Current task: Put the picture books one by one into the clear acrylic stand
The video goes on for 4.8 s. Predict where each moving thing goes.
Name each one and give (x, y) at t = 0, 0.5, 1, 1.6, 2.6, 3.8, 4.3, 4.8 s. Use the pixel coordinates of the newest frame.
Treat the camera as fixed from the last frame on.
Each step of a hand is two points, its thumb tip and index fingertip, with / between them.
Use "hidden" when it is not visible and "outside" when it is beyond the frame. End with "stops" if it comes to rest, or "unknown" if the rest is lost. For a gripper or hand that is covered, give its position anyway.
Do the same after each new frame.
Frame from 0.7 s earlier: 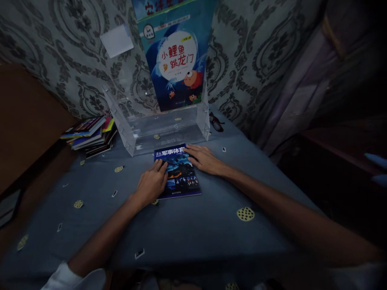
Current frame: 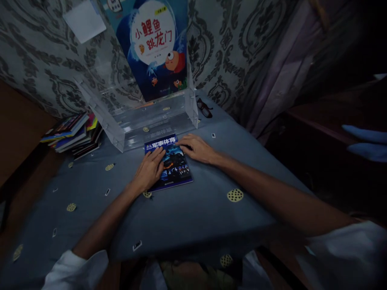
left hand: (162, 161)/(167, 150) (170, 165)/(185, 160) (177, 185)/(191, 180) (183, 184)/(188, 178) (155, 172)/(159, 156) (145, 204)/(152, 190) (144, 202)/(152, 189) (143, 197)/(151, 185)
right hand: (180, 146)/(172, 146) (180, 148)/(173, 146) (178, 151)/(172, 146) (185, 173)/(174, 149) (187, 179)/(173, 151) (150, 183)/(145, 177) (149, 161)/(146, 150) (168, 154)/(166, 141)

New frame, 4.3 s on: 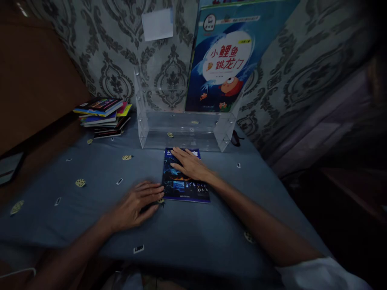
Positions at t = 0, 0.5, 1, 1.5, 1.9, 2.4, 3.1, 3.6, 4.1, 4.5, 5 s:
dark blue military sports book: (185, 174) (184, 174) (183, 174) (185, 175) (185, 177) (186, 178) (188, 178) (187, 178) (190, 170) (195, 178) (190, 175)
left hand: (157, 205)/(169, 195) (156, 199)/(168, 190) (170, 159)/(172, 152) (169, 161)/(173, 154) (169, 162)/(173, 156) (195, 184)/(198, 168) (187, 179)/(191, 163) (170, 159)/(168, 150) (174, 153)/(176, 144) (181, 186)/(188, 184) (168, 184)/(185, 185)
right hand: (168, 165)/(167, 153) (190, 166)/(190, 152) (191, 166)/(192, 153) (192, 168)/(191, 155) (204, 171)/(194, 162) (207, 168)/(198, 156) (203, 171)/(197, 161) (202, 170)/(200, 163) (211, 168)/(205, 169) (208, 174)/(199, 169) (209, 176)/(194, 171)

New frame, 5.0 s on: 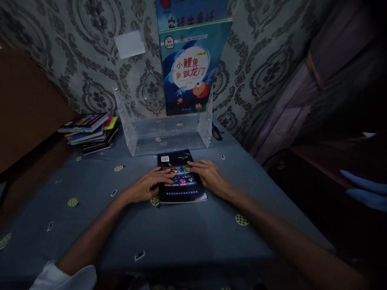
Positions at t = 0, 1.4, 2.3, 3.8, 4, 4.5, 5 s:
left hand: (160, 187)/(176, 185) (164, 162)/(167, 157) (181, 157)/(189, 152) (189, 198)/(206, 198) (173, 173)/(185, 171) (152, 161)/(163, 157) (152, 160)/(163, 158)
right hand: (198, 172)/(184, 170) (190, 164)/(183, 160) (189, 164)/(182, 160) (195, 160)/(187, 152) (194, 162)/(186, 156) (176, 166)/(169, 163) (160, 192)/(151, 187)

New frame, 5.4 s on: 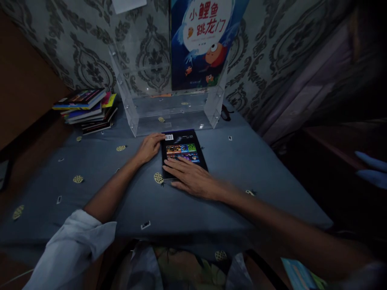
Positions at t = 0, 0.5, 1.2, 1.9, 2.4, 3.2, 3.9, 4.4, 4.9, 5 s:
dark blue military sports book: (183, 153) (183, 153) (184, 153) (191, 190) (200, 227) (192, 146) (188, 157) stops
left hand: (158, 142)/(168, 138) (158, 143)/(167, 139) (160, 145)/(169, 139) (163, 177)/(174, 166) (164, 207)/(177, 193) (177, 160)/(179, 156) (168, 158)/(167, 156) (176, 153)/(177, 142) (193, 149)/(193, 137) (196, 148)/(197, 136)
right hand: (170, 184)/(161, 169) (182, 167)/(176, 153) (192, 157)/(187, 145) (204, 210)/(197, 181) (232, 262)/(209, 230) (206, 140)/(202, 144) (200, 147)/(200, 142) (202, 149)/(197, 146) stops

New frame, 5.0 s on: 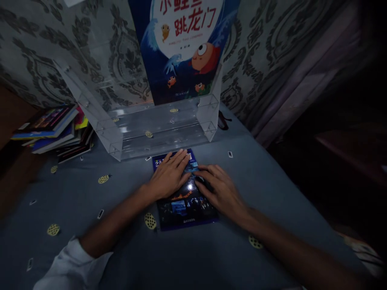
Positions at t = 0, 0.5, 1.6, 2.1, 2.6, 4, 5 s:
dark blue military sports book: (183, 188) (181, 188) (179, 191) (180, 190) (187, 187) (183, 182) (192, 51)
left hand: (190, 173)/(190, 156) (202, 195)/(200, 170) (158, 172)/(156, 162) (163, 162)/(165, 160) (166, 183)/(170, 155) (157, 200)/(155, 162) (152, 92)/(142, 48)
right hand: (197, 180)/(190, 174) (205, 174)/(197, 169) (180, 189)/(177, 171) (187, 180)/(187, 159) (204, 170)/(200, 137) (208, 193)/(203, 184) unknown

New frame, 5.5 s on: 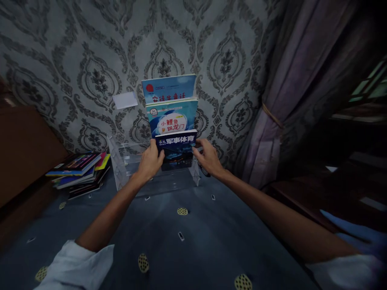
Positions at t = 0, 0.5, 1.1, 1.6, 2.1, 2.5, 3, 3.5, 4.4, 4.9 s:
left hand: (162, 150)/(159, 143) (160, 149)/(160, 154) (161, 150)/(160, 156) (162, 154)/(160, 158) (160, 161)/(160, 163) (139, 172)/(140, 168) (92, 165)/(80, 159) (86, 170)/(81, 165) (71, 178)/(78, 167) (64, 182)/(74, 174)
right hand: (193, 148)/(192, 144) (194, 144)/(193, 140) (195, 147)/(193, 142) (196, 152)/(193, 147) (195, 156)/(193, 151) (194, 168)/(196, 159) (186, 201)/(182, 199) (185, 201)/(183, 200) stops

